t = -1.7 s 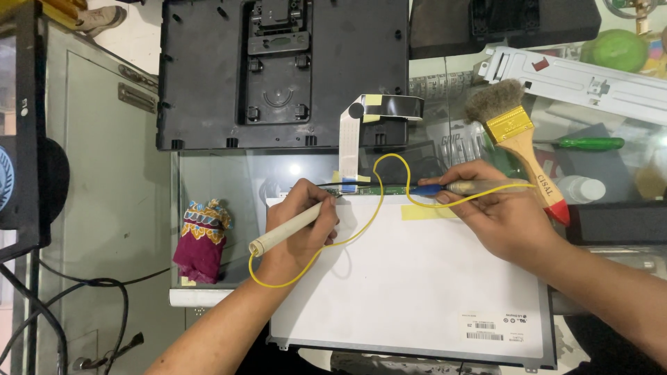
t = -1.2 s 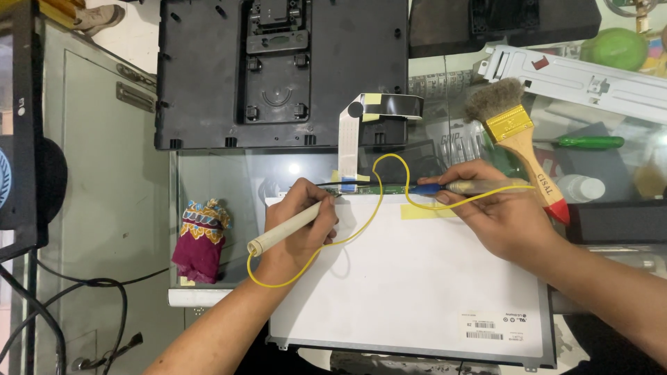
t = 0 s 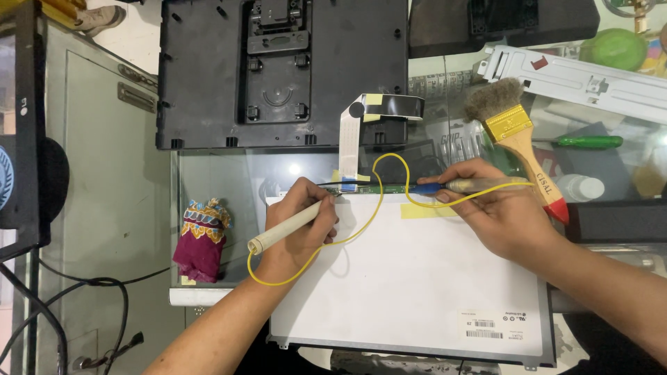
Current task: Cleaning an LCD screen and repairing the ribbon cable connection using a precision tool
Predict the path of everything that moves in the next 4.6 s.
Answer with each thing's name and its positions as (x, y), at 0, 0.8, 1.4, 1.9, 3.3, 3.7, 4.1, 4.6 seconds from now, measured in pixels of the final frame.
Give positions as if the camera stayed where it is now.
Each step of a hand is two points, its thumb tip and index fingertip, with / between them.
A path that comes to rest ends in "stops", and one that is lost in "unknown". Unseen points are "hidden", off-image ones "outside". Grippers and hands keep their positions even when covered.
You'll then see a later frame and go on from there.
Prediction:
blue-tipped test probe with indicator light: (469, 186) (499, 207) (470, 198) (468, 199) stops
right hand: (444, 197)/(444, 183) (449, 215)/(459, 201) (426, 193)/(420, 183) (424, 200)/(419, 188) stops

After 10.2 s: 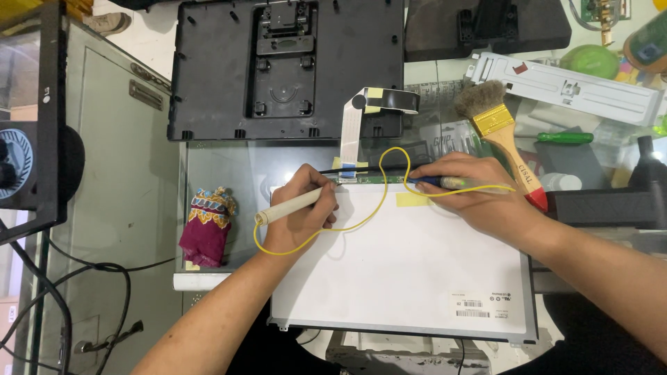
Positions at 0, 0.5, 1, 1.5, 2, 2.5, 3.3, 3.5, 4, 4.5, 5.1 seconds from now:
left hand: (330, 188)/(330, 193) (331, 188)/(330, 192) (331, 187)/(330, 192) (330, 188)/(330, 192) (330, 189)/(330, 193) (331, 189)/(329, 194) (330, 188)/(330, 193) (330, 188)/(330, 193) (321, 183)/(323, 173) (338, 191)/(339, 196) (340, 187)/(337, 196)

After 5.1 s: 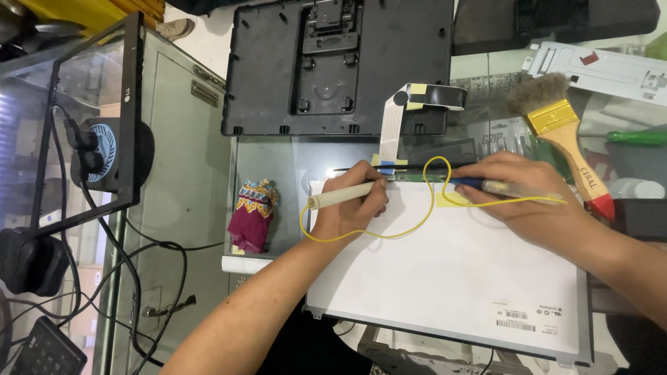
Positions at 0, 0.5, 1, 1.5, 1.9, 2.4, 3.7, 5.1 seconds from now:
blue-tipped test probe with indicator light: (502, 189) (502, 189) (562, 203) (545, 194) (540, 194) stops
right hand: (461, 189)/(455, 174) (460, 189)/(455, 174) (511, 203)/(507, 183) (491, 190)/(491, 173) stops

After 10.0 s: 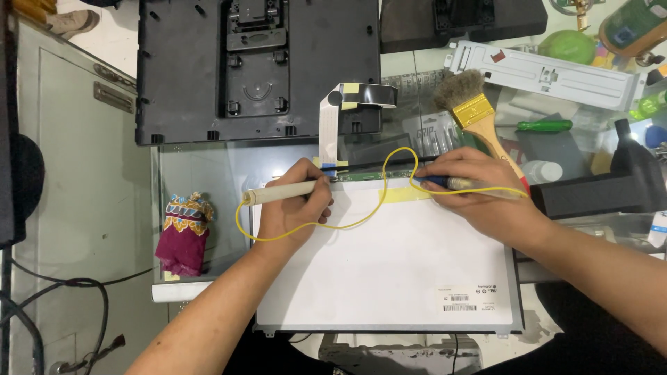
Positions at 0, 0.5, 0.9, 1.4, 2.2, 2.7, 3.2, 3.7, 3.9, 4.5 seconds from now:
blue-tipped test probe with indicator light: (468, 185) (467, 184) (466, 183) (466, 185) (468, 185) (467, 187) (468, 184) (506, 171) (493, 188) (483, 184)
right hand: (423, 183)/(419, 168) (424, 180)/(420, 165) (425, 182)/(421, 166) (424, 182)/(419, 165) (423, 183)/(419, 169) (424, 184)/(421, 169) (424, 181)/(422, 165) (442, 167)/(441, 151) (449, 182)/(444, 168) (440, 180)/(436, 167)

